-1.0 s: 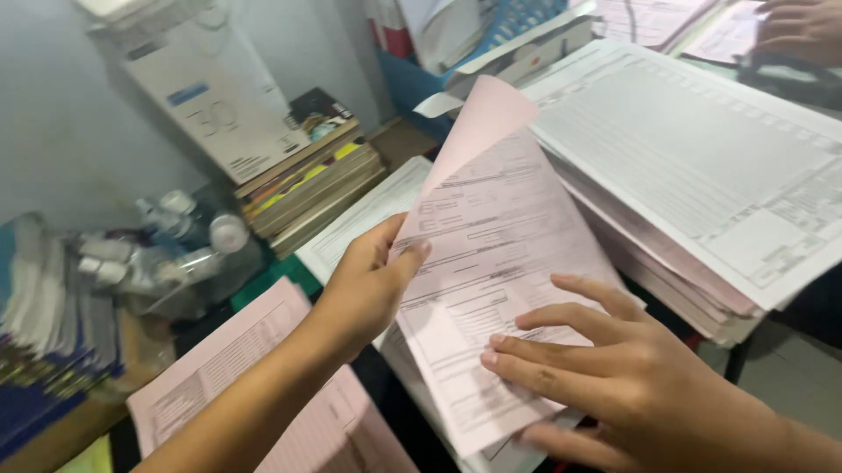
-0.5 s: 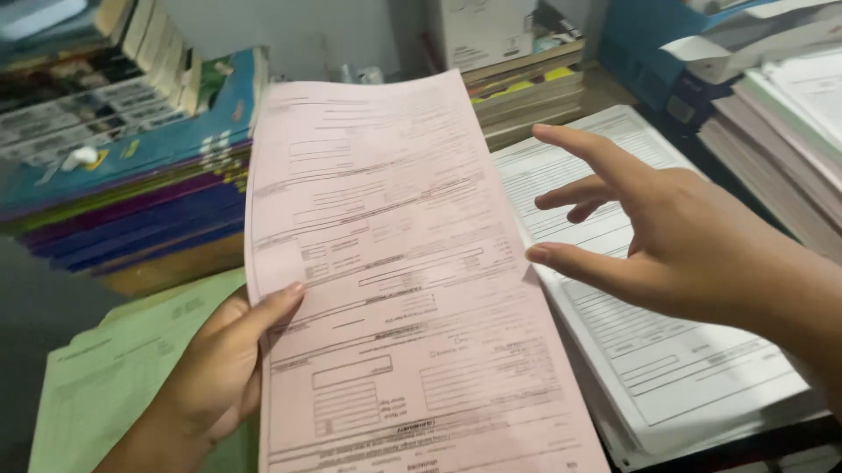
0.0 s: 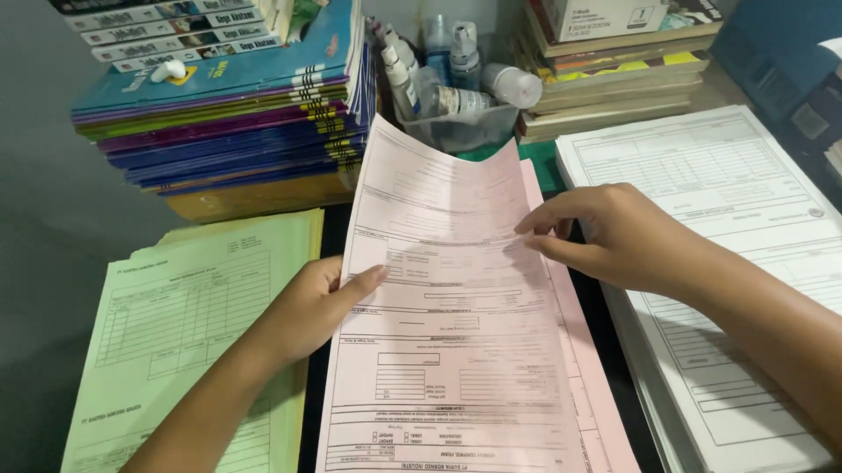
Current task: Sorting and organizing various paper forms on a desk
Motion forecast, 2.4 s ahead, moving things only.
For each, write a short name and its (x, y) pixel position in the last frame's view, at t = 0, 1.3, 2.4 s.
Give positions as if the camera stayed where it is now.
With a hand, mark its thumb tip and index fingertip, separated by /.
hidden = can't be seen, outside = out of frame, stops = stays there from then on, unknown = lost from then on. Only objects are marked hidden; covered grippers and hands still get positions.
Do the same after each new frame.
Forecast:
pink printed form: (450, 315) (469, 324) (469, 324)
left hand: (381, 264)/(371, 302) (358, 250)/(341, 209) (384, 306)/(361, 220)
right hand: (530, 237)/(523, 225) (559, 214)/(544, 172) (575, 320)/(542, 243)

